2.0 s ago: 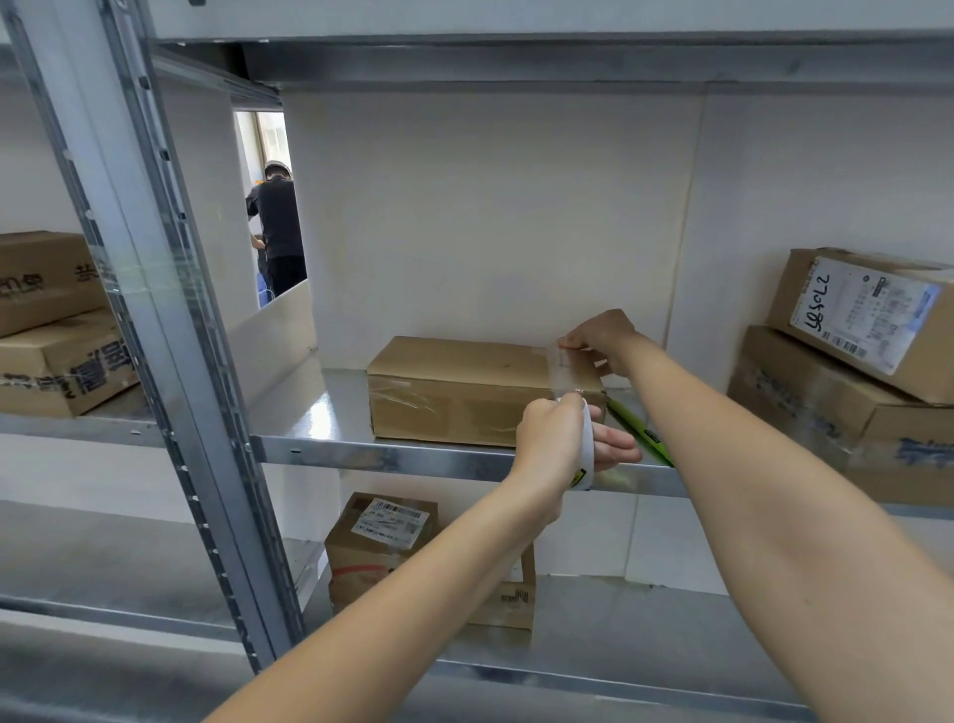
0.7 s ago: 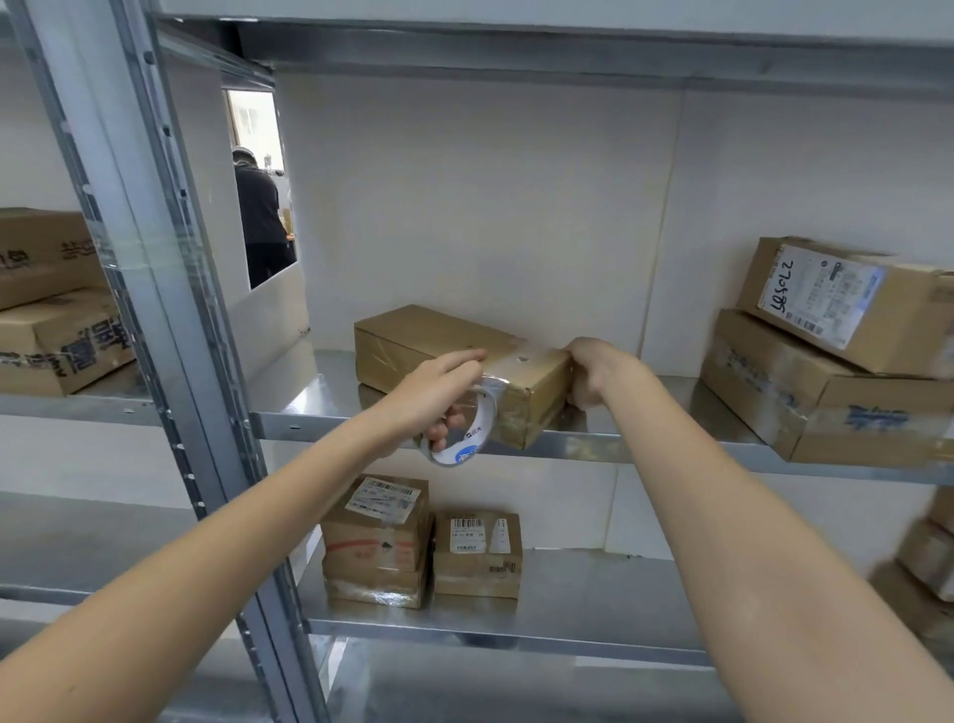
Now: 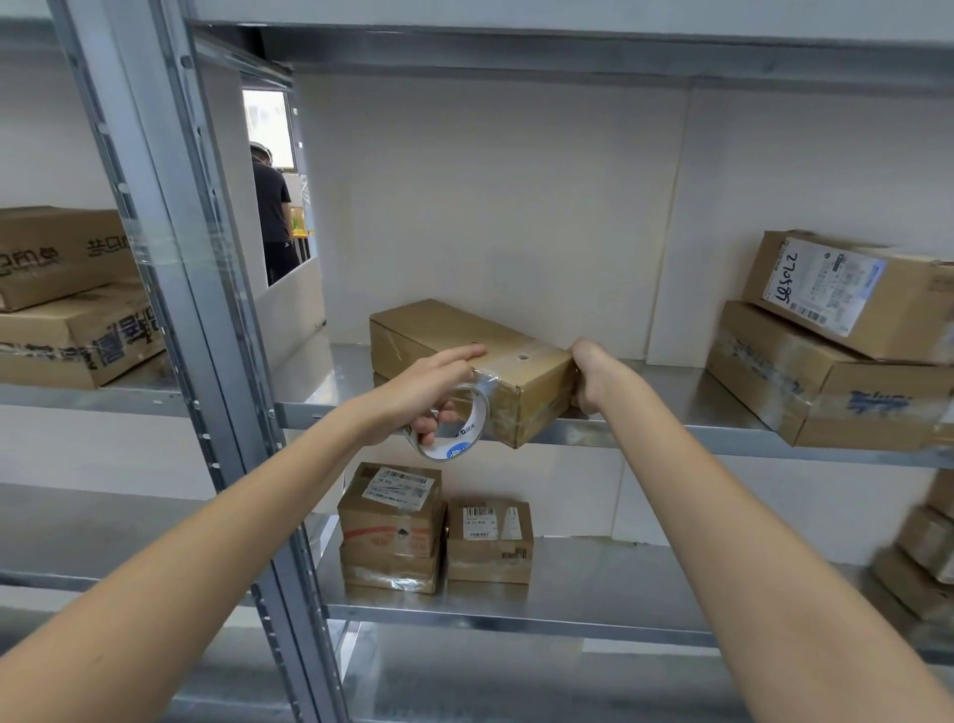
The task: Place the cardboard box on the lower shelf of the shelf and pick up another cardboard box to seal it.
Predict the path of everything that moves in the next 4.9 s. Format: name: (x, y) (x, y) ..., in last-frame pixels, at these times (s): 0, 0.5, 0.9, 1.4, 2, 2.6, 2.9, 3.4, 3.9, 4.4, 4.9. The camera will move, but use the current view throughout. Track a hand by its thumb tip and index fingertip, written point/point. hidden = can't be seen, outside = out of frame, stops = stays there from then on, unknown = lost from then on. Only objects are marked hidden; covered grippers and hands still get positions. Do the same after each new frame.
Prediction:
roll of clear tape: (449, 419) (447, 422) (448, 423) (450, 423) (451, 422) (475, 306) (520, 288) (485, 294) (446, 359) (449, 367) (539, 314)
left hand: (469, 368)/(491, 343) (482, 365)/(494, 345) (476, 371)/(489, 344) (468, 373)/(490, 345) (468, 371)/(488, 342) (483, 271)/(477, 293) (532, 246)/(526, 266) (513, 247)/(510, 251) (478, 318)/(490, 313) (469, 328)/(459, 307) (555, 273)/(556, 299)
right hand: (569, 362)/(551, 364) (489, 391)/(471, 357) (503, 375)/(479, 359) (553, 343)/(531, 340) (553, 344)/(558, 353) (508, 347)/(520, 366) (509, 341)/(565, 314) (493, 365)/(533, 336) (494, 361)/(522, 308) (492, 357)/(479, 314) (549, 356)/(541, 346)

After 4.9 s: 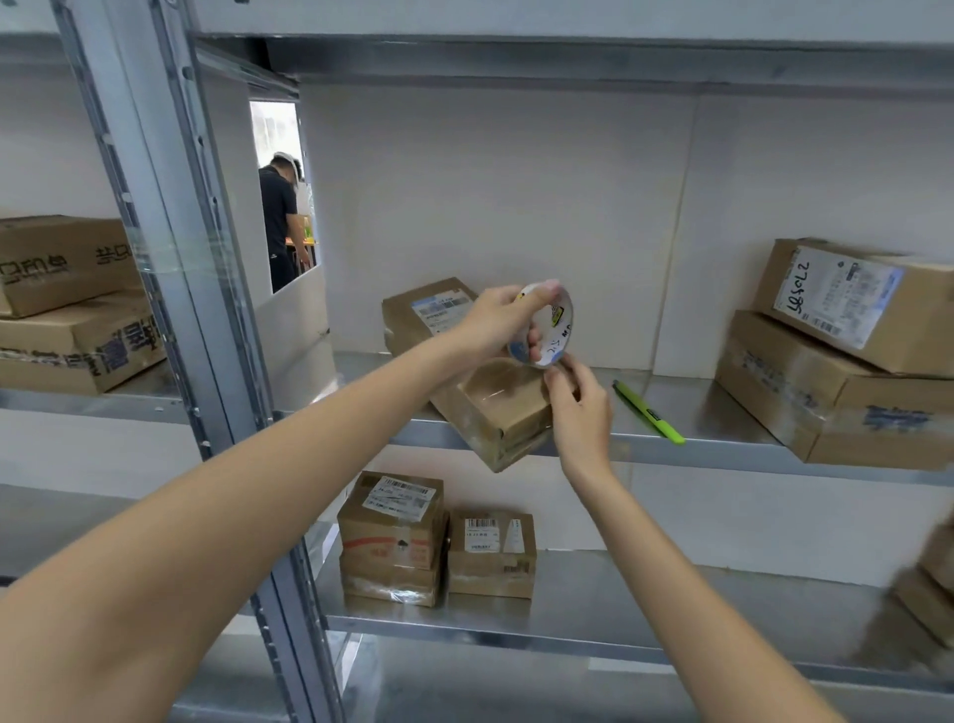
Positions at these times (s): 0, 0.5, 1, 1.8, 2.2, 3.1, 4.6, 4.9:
long flat cardboard box with shipping label: (474, 380) (470, 389) (461, 391) (446, 379) (459, 371) (472, 374) (462, 371) (462, 369)
roll of clear tape: (540, 323) (534, 325) (435, 349) (401, 415) (399, 420) (519, 286) (427, 368) (427, 369)
left hand: (556, 281)/(557, 308) (547, 269)/(550, 310) (460, 304)/(460, 331) (442, 367)/(443, 380) (447, 373)/(446, 401) (534, 252)/(525, 277) (454, 323)/(447, 343) (452, 325)/(464, 333)
right hand: (550, 367)/(542, 355) (457, 431)/(550, 348) (459, 432)/(536, 357) (459, 421)/(464, 355) (461, 425)/(433, 369) (509, 331)/(555, 322) (473, 359)/(467, 313) (473, 371)/(471, 310)

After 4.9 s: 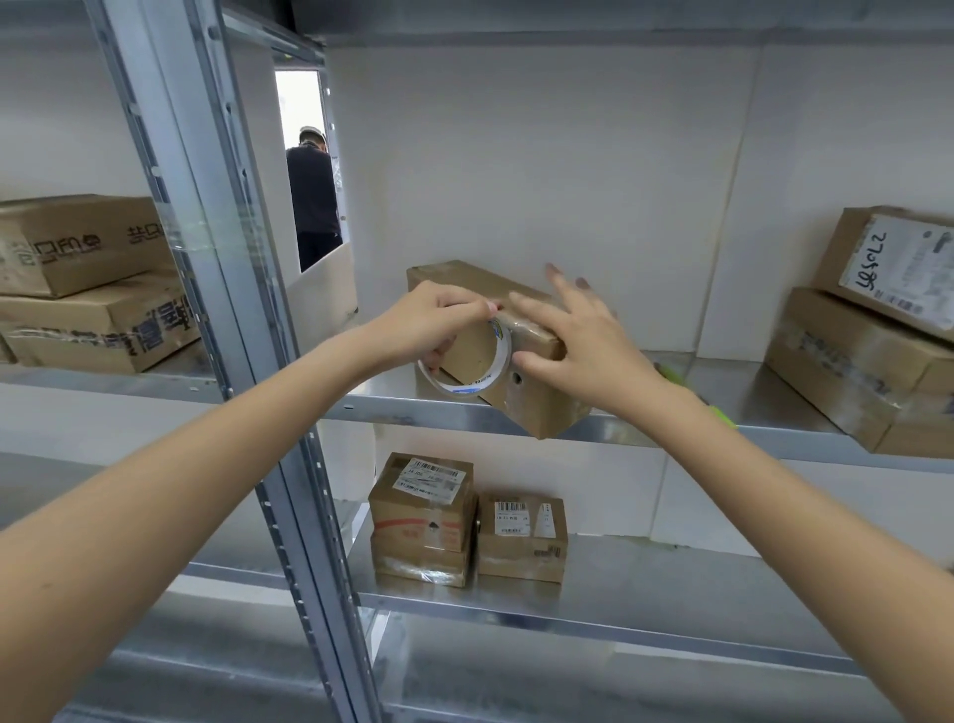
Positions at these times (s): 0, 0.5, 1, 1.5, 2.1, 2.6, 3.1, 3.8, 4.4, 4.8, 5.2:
long flat cardboard box with shipping label: (501, 350) (512, 358) (512, 370) (498, 377) (508, 374) stops
roll of clear tape: (464, 350) (532, 295) (560, 308) (504, 320) stops
green utility knife: (695, 395) (695, 395) (695, 395) (695, 395) (686, 382) (678, 371) (632, 332) (607, 327) (610, 312) (645, 309) (639, 373)
left hand: (491, 304)/(502, 313) (556, 262)/(548, 287) (575, 252)/(581, 284) (534, 276)/(537, 299) (526, 267)/(533, 320) (522, 275)/(530, 317) (521, 274)/(531, 322) (521, 276)/(531, 323) (520, 275)/(530, 322) (514, 272)/(526, 320) (508, 271)/(522, 320)
right hand: (512, 353)/(510, 288) (564, 326)/(567, 355) (570, 351)/(563, 343) (557, 347)/(560, 334) (583, 326)/(598, 315) (670, 369)/(692, 388) (610, 327)/(602, 336) (586, 326)/(585, 334) (602, 313)/(602, 319) (641, 305)/(634, 318) (648, 379)/(655, 376)

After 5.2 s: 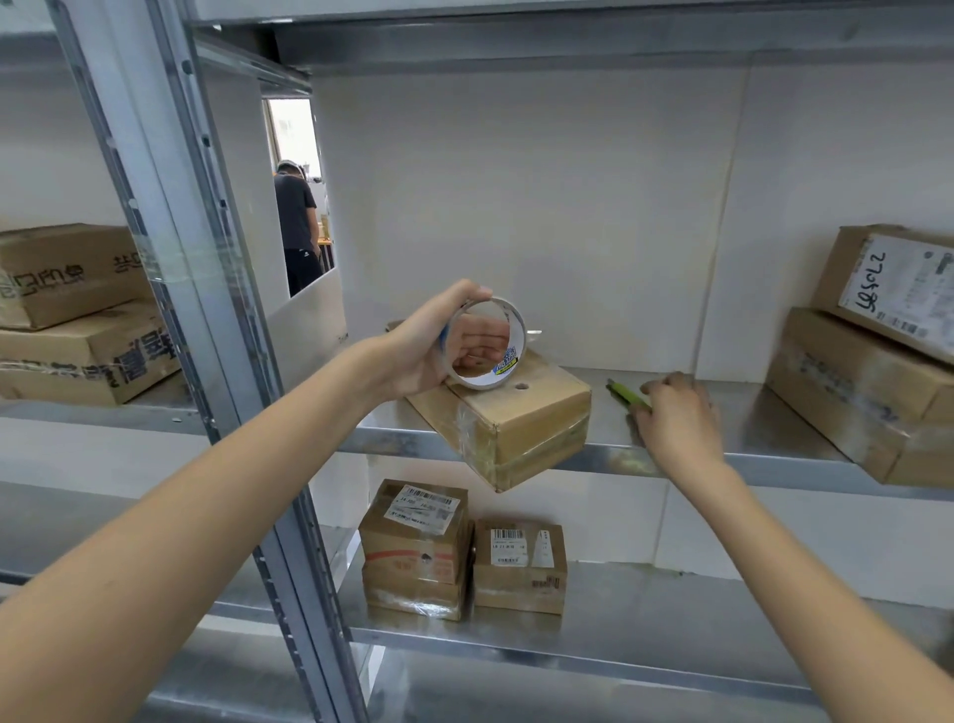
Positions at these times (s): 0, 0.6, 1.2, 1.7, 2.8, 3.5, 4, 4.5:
long flat cardboard box with shipping label: (493, 407) (493, 407) (493, 407) (493, 407) (493, 407) (485, 400) (484, 399) (471, 400)
roll of clear tape: (484, 343) (494, 330) (512, 320) (511, 323) (632, 300) (683, 358) (715, 395) (715, 395)
green utility knife: (634, 400) hidden hidden hidden (668, 421) stops
left hand: (493, 298)/(510, 346) (509, 291)/(529, 319) (545, 347)/(510, 278) (540, 359)/(503, 292) (531, 322)/(516, 273) (490, 338)/(511, 347) (494, 344)/(510, 352) (491, 338)/(502, 349)
right hand: (645, 404)/(652, 400) (525, 294)/(525, 310) (518, 274)/(524, 285) (522, 298)/(524, 300) (641, 280)/(625, 291) (587, 322)/(590, 345) (545, 343)/(531, 338) (513, 413)/(519, 360)

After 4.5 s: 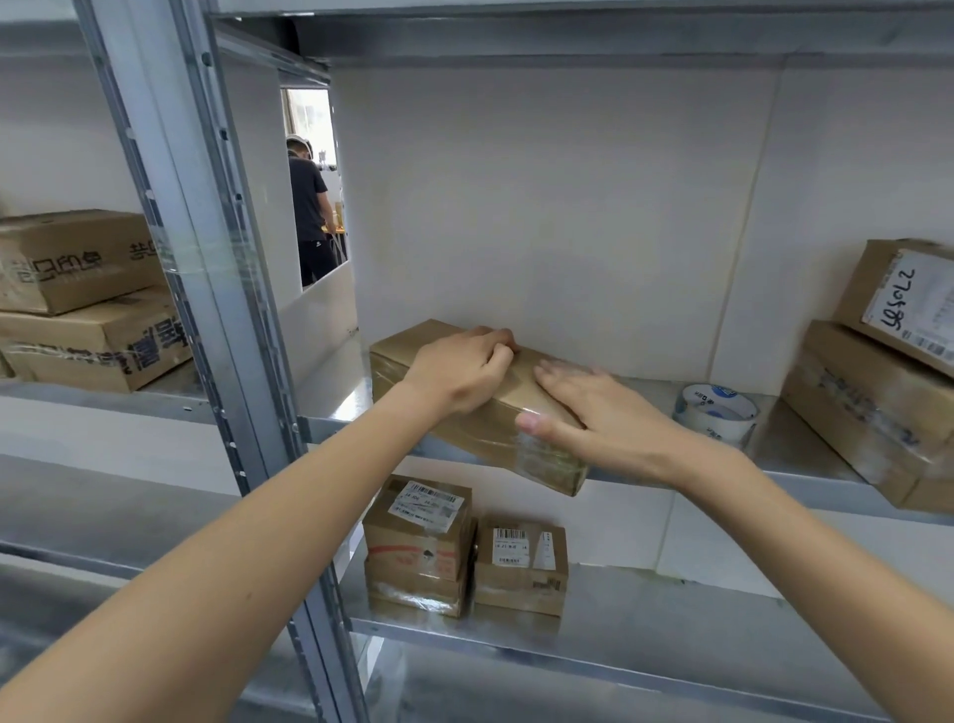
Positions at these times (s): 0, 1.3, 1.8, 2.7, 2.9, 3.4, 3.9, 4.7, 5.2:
long flat cardboard box with shipping label: (480, 404) (507, 385) (507, 384) (501, 374) (501, 397) (497, 401) (498, 396) (506, 373) (508, 372)
left hand: (503, 342)/(513, 353) (528, 347)/(531, 324) (531, 346)/(525, 330) (523, 332)/(522, 297) (517, 358)/(521, 329) (510, 351)/(516, 333) (507, 349)/(517, 332) (544, 343)/(526, 301) (525, 303)/(533, 309)
right hand: (523, 421)/(530, 364) (590, 339)/(589, 399) (553, 378)/(567, 321) (590, 325)/(582, 353) (578, 343)/(593, 369) (527, 356)/(554, 340) (518, 448)/(563, 360) (604, 400)/(586, 319) (556, 398)/(579, 307)

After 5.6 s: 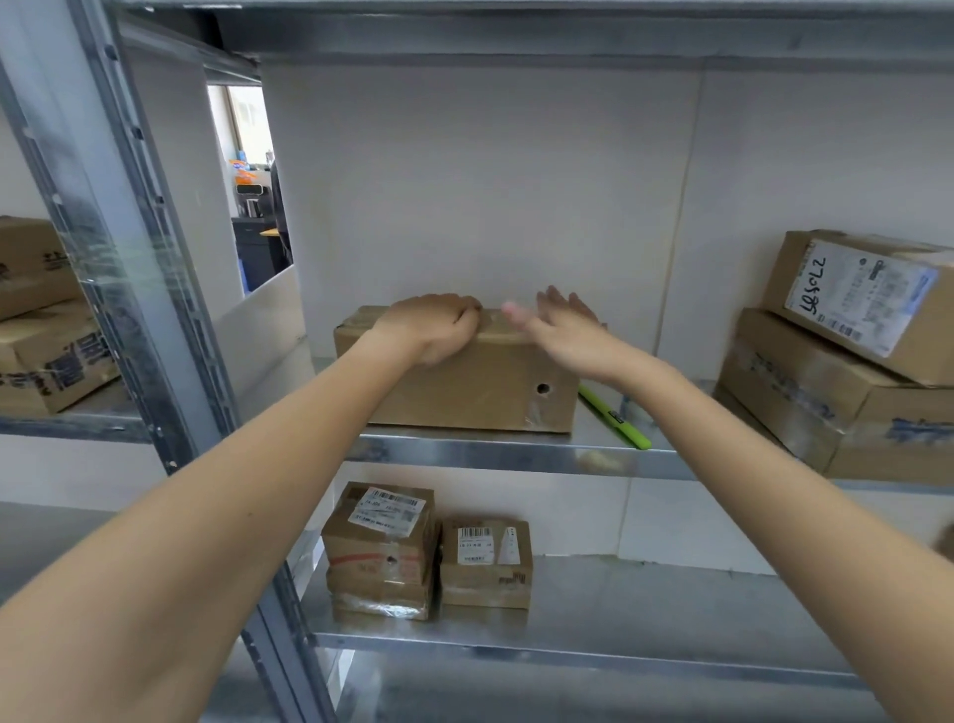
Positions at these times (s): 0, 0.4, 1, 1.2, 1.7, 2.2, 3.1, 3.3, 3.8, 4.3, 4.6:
long flat cardboard box with shipping label: (458, 371) (457, 367) (449, 414) (481, 452) (608, 671) (660, 599) (621, 578) (638, 587) stops
cardboard box with handwritten number on label: (868, 304) (868, 304) (868, 304) (868, 304) (868, 304) (868, 304) (868, 304) (868, 304) (868, 304) (854, 302) (841, 292)
left hand: (472, 304)/(475, 306) (404, 288)/(350, 287) (335, 389)/(358, 389) (346, 439)/(361, 423) (470, 654)/(465, 619) (566, 592)/(553, 575) (572, 607)/(531, 571) (595, 599)/(581, 583) (787, 469)/(770, 506) (943, 222)/(881, 272) (953, 236)/(867, 261)
right hand: (499, 309)/(534, 300) (560, 319)/(586, 327) (576, 398)/(575, 395) (610, 434)/(597, 430) (729, 676)/(709, 656) (744, 604)/(744, 614) (709, 574)/(720, 578) (750, 544)/(739, 547) outside outside outside

